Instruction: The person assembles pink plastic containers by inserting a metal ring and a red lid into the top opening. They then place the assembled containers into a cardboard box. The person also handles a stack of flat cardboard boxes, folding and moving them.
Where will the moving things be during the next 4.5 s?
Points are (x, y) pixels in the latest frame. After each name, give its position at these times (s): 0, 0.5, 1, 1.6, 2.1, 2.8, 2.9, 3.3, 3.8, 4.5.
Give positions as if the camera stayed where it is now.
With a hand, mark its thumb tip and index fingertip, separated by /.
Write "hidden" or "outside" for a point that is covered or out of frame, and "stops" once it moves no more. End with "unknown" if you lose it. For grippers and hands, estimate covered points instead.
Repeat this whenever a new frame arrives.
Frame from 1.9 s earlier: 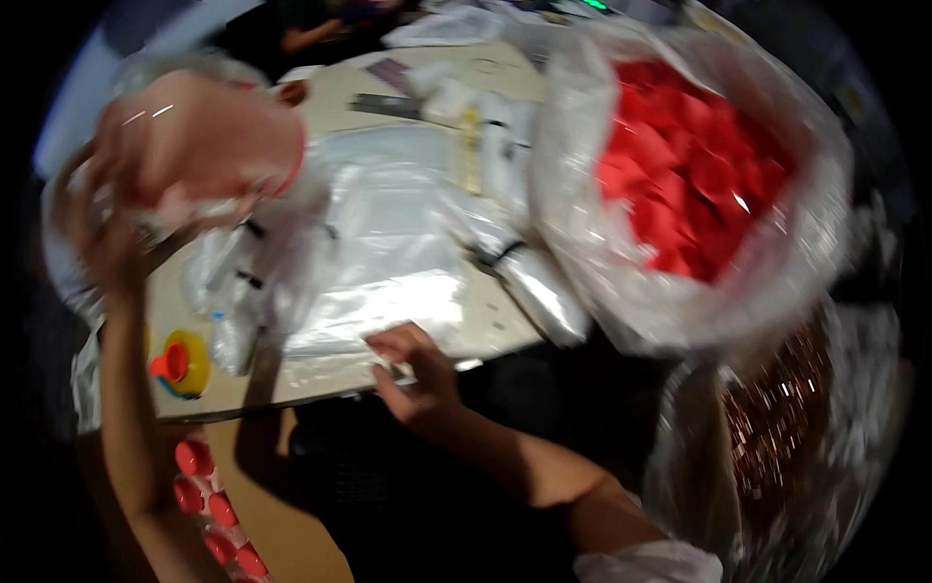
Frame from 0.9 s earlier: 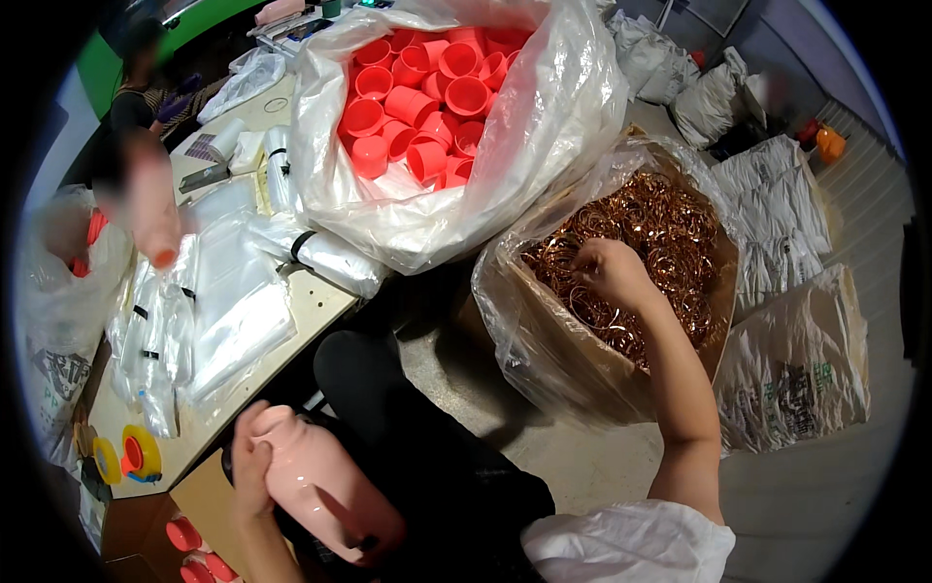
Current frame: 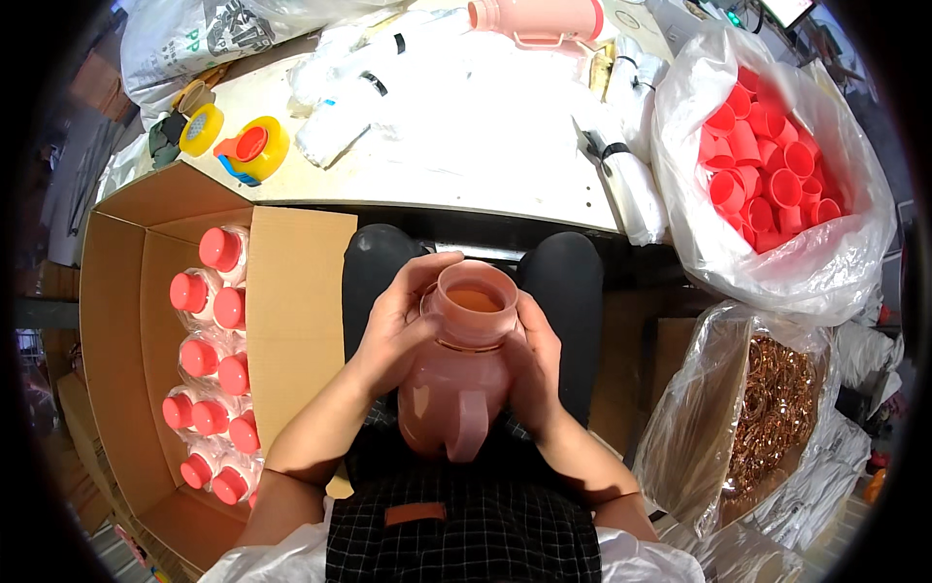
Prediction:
pink plastic jug with handle: (457, 367) (454, 371) (448, 380) (452, 397) (454, 403) (482, 267) (420, 261) (433, 271) (438, 308) (545, 358)
copper metal ring: (470, 321) (456, 328) (434, 339) (432, 365) (438, 386) (438, 358) (423, 337) (470, 350) hidden hidden
left hand: (448, 315)/(452, 254) (441, 333)/(420, 280) (413, 354)/(402, 305) (396, 359)/(395, 326) (418, 334)/(423, 317) (415, 281)/(451, 289) (391, 279)/(422, 283) (387, 301)/(396, 275) (377, 339)/(381, 296) (472, 385)/(491, 340)
right hand: (504, 324)/(493, 288) (488, 348)/(502, 328) (477, 338)/(476, 305) (457, 324)/(458, 302) (441, 313)/(439, 303) (510, 385)/(525, 366) (625, 239)/(646, 213) (739, 200)/(753, 185) (480, 397)/(460, 384) (623, 289)/(587, 269)

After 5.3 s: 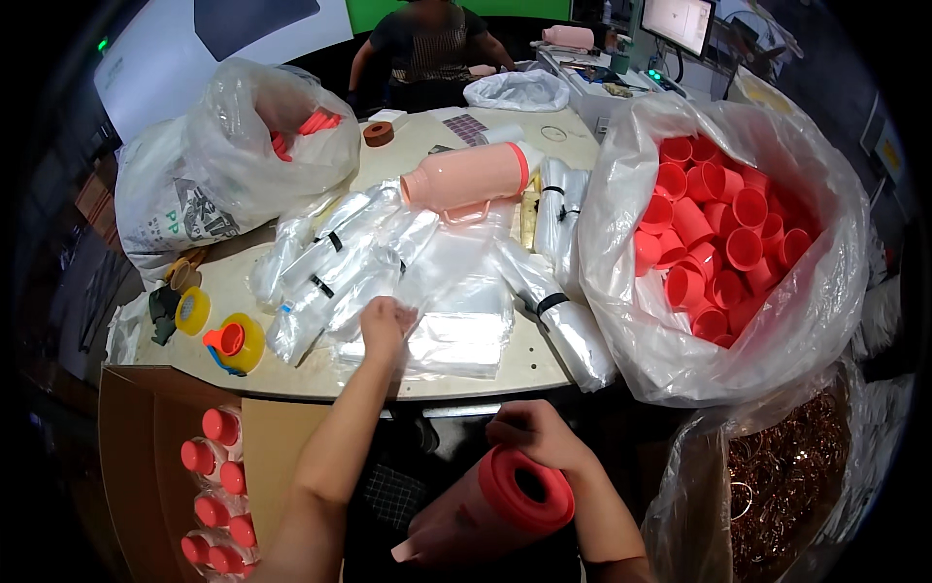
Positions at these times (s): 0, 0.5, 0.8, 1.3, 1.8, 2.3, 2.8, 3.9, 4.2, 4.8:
pink plastic jug with handle: (485, 513) (478, 509) (483, 506) (468, 503) (275, 477) (182, 499) (193, 513) stops
red plastic cup lid: hidden hidden hidden hidden (349, 563) (170, 486) (186, 512) stops
clear plastic bag: (444, 284) (456, 332) (492, 393) (469, 467) (231, 471) (176, 502) hidden hidden hidden hidden
left hand: (403, 308)/(410, 318) (470, 397)/(480, 405) (434, 413)/(436, 425) (434, 512)/(417, 470) (311, 537)/(291, 524) (186, 498)/(189, 491) (221, 499)/(199, 490) (366, 507)/(361, 479) stops
right hand: (491, 433)/(494, 434) (497, 421)/(497, 413) (554, 401)/(564, 409) (543, 480)/(542, 489) (367, 568)/(356, 511) (319, 527)/(304, 490) (381, 459)/(375, 437) (381, 484)/(381, 446) stops

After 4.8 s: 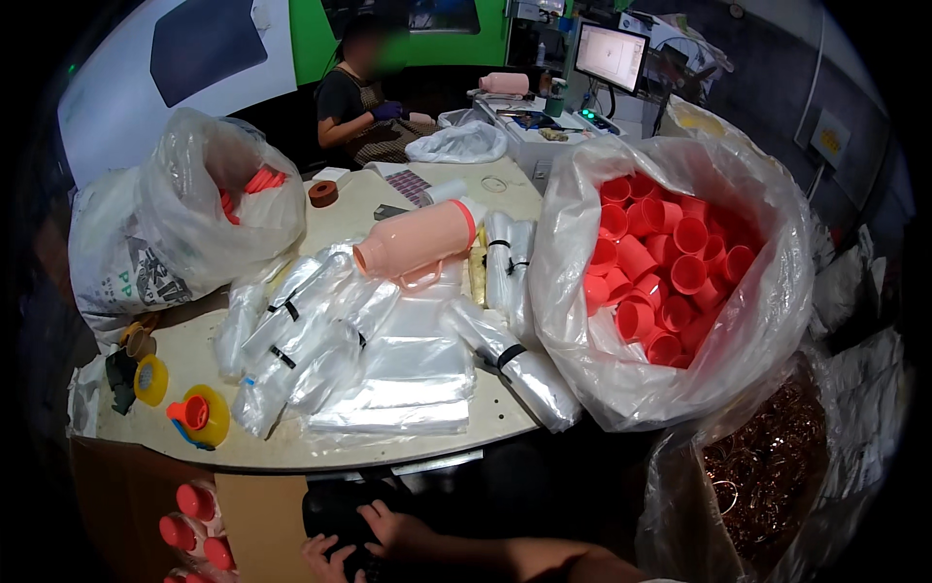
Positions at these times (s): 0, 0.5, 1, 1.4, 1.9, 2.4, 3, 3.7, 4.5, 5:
pink plastic jug with handle: (417, 240) (417, 240) (417, 240) (417, 240) (417, 240) (417, 240) (418, 235) (412, 558) (441, 572) (439, 570)
copper metal ring: hidden hidden hidden hidden hidden hidden hidden hidden (745, 429) (712, 448)
left hand: (358, 571)/(350, 544) (358, 571)/(350, 545) (358, 570)/(349, 545) (356, 579)/(350, 556) (355, 567)/(350, 542) (351, 531)/(340, 511) (402, 243)/(393, 243) (376, 546)/(335, 477) (379, 518)/(395, 490) (396, 522)/(404, 499)
right hand: (369, 547)/(361, 509) (370, 546)/(361, 510) (362, 537)/(362, 490) (406, 403)/(465, 339) (372, 432)/(369, 420) (368, 446)/(366, 431) (397, 413)/(393, 405) (482, 551)/(458, 529) (742, 425)/(742, 420) (711, 446)/(711, 443)

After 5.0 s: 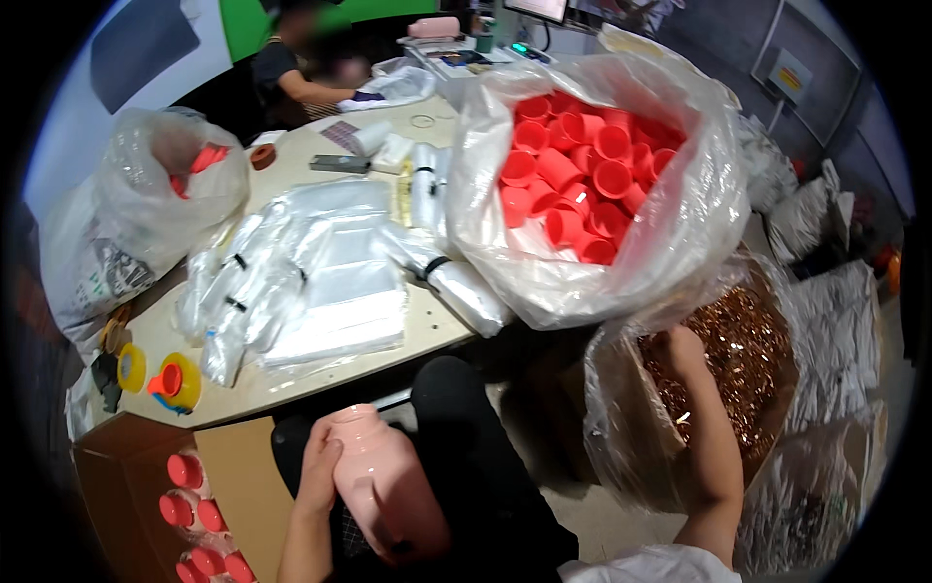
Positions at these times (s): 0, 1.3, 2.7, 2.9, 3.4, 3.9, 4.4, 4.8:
pink plastic jug with handle: (387, 485) (388, 487) (387, 482) (382, 490) (386, 492) (382, 494) (382, 503) (391, 506)
copper metal ring: (658, 350) (445, 406) (435, 358) (363, 426) (376, 446) (374, 462) (377, 477) (385, 484)
left hand: (341, 441)/(348, 418) (341, 449)/(347, 426) (350, 444)/(354, 419) (331, 439)/(332, 405) (364, 447)/(349, 416) (363, 466)/(340, 429) (337, 475)/(336, 436) (352, 471)/(361, 435)
right hand: (656, 347)/(657, 345) (452, 433)/(454, 425) (467, 363)/(463, 336) (390, 411)/(372, 397) (397, 437)/(397, 420) (393, 451)/(392, 437) (403, 452)/(388, 432) (373, 442)/(364, 438)

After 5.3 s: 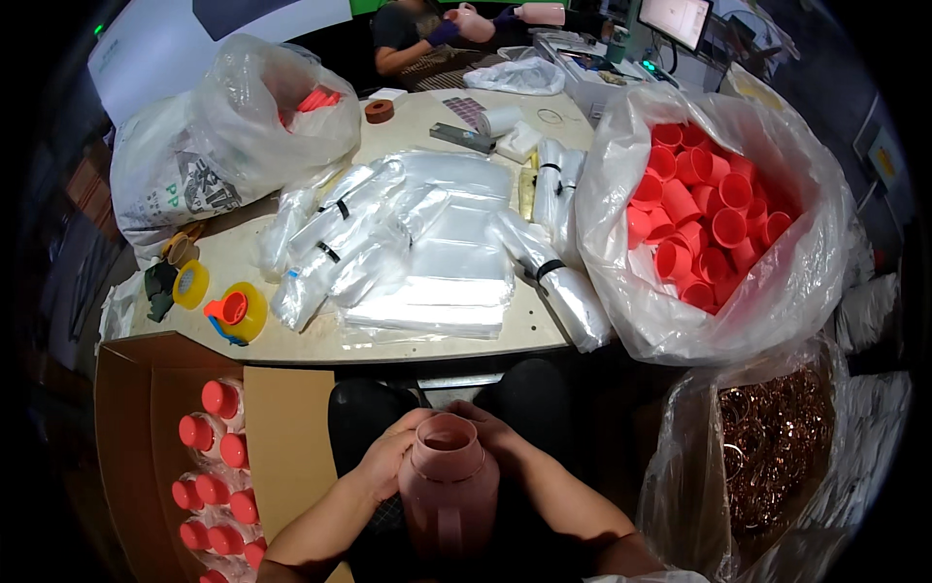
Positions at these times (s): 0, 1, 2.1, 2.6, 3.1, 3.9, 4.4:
pink plastic jug with handle: (447, 488) (447, 476) (411, 412) (382, 347) (498, 472) (491, 460) (498, 455)
copper metal ring: (446, 461) (441, 443) hidden (434, 382) hidden hidden hidden
red plastic cup lid: hidden hidden (676, 258) (545, 395) (431, 524) hidden hidden
clear plastic bag: hidden hidden hidden hidden (436, 276) (459, 265) (463, 261)
left hand: (429, 431)/(444, 424) (412, 423)/(440, 416) (377, 457)/(376, 426) (352, 388)/(359, 370) (429, 491)/(446, 465) (437, 306)/(430, 313) (429, 307)/(429, 313)
right hand: (446, 421)/(436, 419) (432, 444)/(426, 396) (685, 241)/(686, 259) (582, 406)/(559, 341) (557, 400)/(534, 363) (496, 399)/(489, 397) (491, 402)/(494, 399)

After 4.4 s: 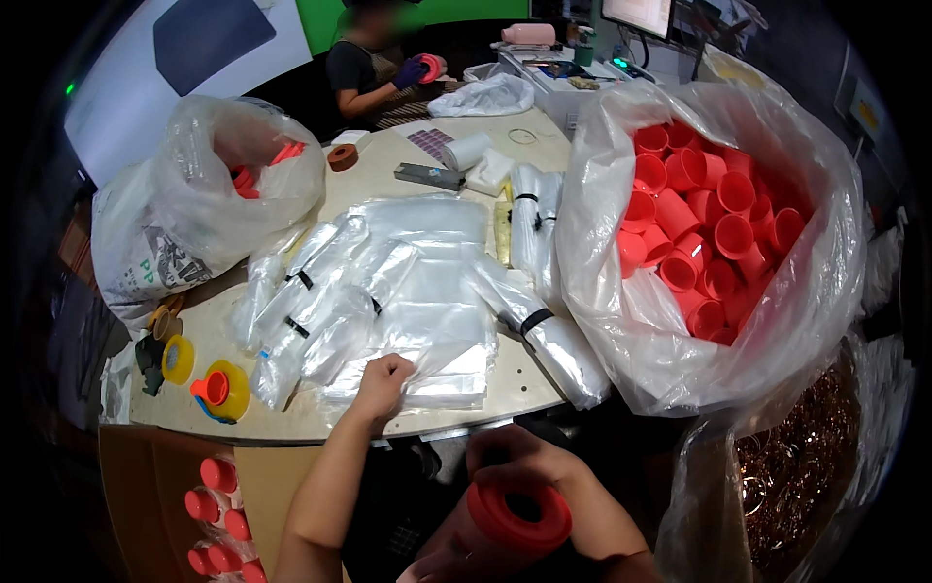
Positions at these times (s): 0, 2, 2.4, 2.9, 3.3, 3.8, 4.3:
pink plastic jug with handle: (488, 535) (482, 527) (443, 557) (365, 555) (156, 512) (198, 523) (170, 516)
pink plastic jug with handle: (427, 69) (427, 69) (427, 69) (427, 69) (427, 69) (427, 69) (425, 198)
red plastic cup lid: hidden hidden outside (261, 574) (186, 533) (186, 517) (162, 512)
clear plastic bag: (434, 321) (475, 398) (463, 501) (341, 523) (134, 499) (202, 525) (174, 522)
left hand: (409, 368)/(410, 374) (448, 440)/(454, 441) (443, 502)/(422, 461) outside/(369, 568) (188, 555)/(188, 552) (221, 543)/(217, 540) (214, 511)/(186, 495)
right hand: (474, 483)/(479, 475) (544, 405)/(547, 400) (553, 507)/(557, 462) outside/(440, 550) outside/(202, 555) (388, 451)/(394, 417) (394, 239)/(435, 227)

